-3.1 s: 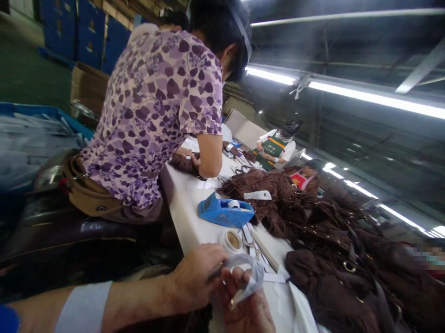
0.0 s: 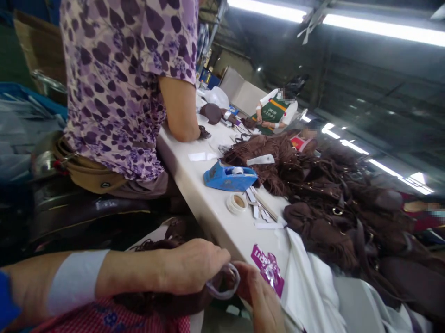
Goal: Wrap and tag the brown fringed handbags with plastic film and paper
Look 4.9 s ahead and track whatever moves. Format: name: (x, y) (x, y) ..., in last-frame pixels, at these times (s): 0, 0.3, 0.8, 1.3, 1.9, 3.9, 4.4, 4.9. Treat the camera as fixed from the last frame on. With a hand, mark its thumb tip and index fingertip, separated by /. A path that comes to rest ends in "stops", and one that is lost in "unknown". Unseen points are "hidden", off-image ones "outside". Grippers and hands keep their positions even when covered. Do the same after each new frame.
brown fringed handbag: (167, 291) (169, 257) (170, 260) (179, 286) (205, 285) (184, 249) (169, 265) (167, 263)
translucent plastic film sleeve: (224, 281) (224, 282) (224, 283) (224, 284) (250, 260) (231, 239) (225, 251) (230, 268)
white paper strip: (269, 226) (269, 226) (269, 226) (269, 226) (269, 226) (299, 252) (267, 262) (236, 270)
left hand: (209, 277)/(219, 275) (218, 283)/(222, 283) (212, 292)/(224, 283) (236, 284)/(233, 285) (273, 264)/(265, 260) (238, 234)/(236, 242) (234, 249)/(224, 247) (236, 270)/(228, 244)

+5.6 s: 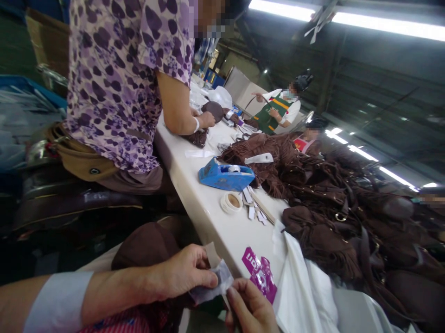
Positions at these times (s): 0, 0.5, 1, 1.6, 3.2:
brown fringed handbag: (149, 264) (151, 264) (153, 265) (147, 266) (153, 255)
translucent plastic film sleeve: (212, 284) (210, 267) (211, 274) (214, 280) (198, 295)
white paper strip: (221, 279) (219, 273) (221, 283) (216, 281) (208, 294)
left hand: (219, 286)/(219, 282) (216, 268)/(218, 264) (211, 277)/(215, 276) (208, 284)/(203, 291) (207, 285)/(210, 288)

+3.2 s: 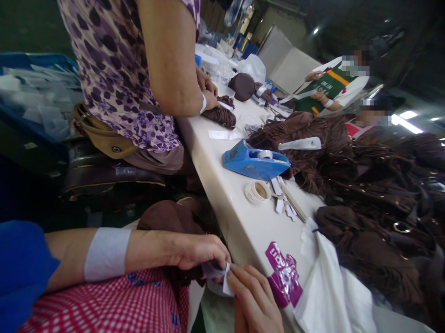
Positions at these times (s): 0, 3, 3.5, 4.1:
brown fringed handbag: (174, 231) (184, 236) (177, 230) (177, 228)
translucent plastic film sleeve: (217, 277) (238, 255) (233, 256) (231, 257)
white paper strip: (227, 279) (243, 251) (239, 252) (237, 253)
left hand: (227, 271)/(229, 273) (252, 256)/(245, 253) (247, 254)/(239, 255) (244, 255)/(238, 256)
right hand: (239, 289)/(225, 275) (290, 316)/(278, 330) (239, 258)/(236, 277) (238, 259)/(235, 267)

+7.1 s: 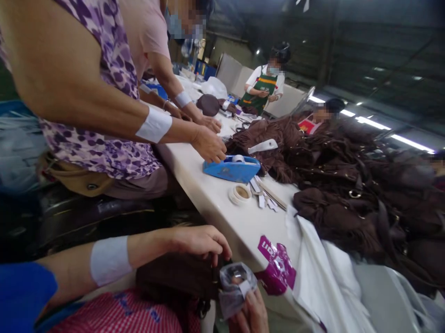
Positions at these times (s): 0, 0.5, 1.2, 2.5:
brown fringed handbag: (177, 276) (184, 275) (180, 258) (190, 265)
translucent plastic film sleeve: (236, 287) (237, 291) (238, 289) (248, 281)
white paper strip: (245, 289) (245, 289) (242, 285) (252, 279)
left hand: (216, 257)/(229, 265) (218, 272)/(229, 285) (233, 271)/(231, 274) (224, 271)/(224, 282)
right hand: (248, 285)/(240, 280) (248, 288)/(241, 281) (244, 283)/(235, 280) (257, 281)/(246, 285)

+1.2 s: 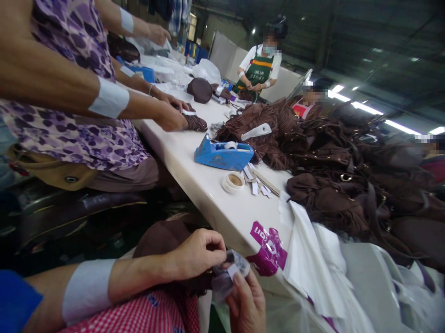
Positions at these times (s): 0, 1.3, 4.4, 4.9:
brown fringed handbag: (170, 250) (181, 256) (264, 244) (278, 186)
translucent plastic film sleeve: (229, 276) (239, 267) (238, 96) (262, 129)
white paper strip: (234, 272) (244, 266) hidden hidden
left hand: (224, 259)/(223, 262) (214, 260)/(215, 271) (204, 184)/(218, 173) (243, 156)/(246, 153)
right hand: (236, 270)/(227, 267) (248, 268)/(238, 271) unknown

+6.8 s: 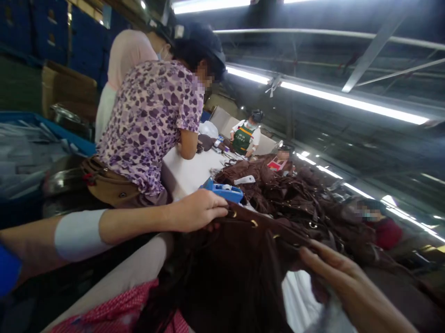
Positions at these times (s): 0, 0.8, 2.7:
brown fringed handbag: (233, 273) (194, 280) (193, 284)
left hand: (226, 215)/(223, 227) (176, 286)/(182, 272) (173, 303)/(164, 317)
right hand: (284, 254)/(276, 255) (181, 308)/(175, 311) unknown

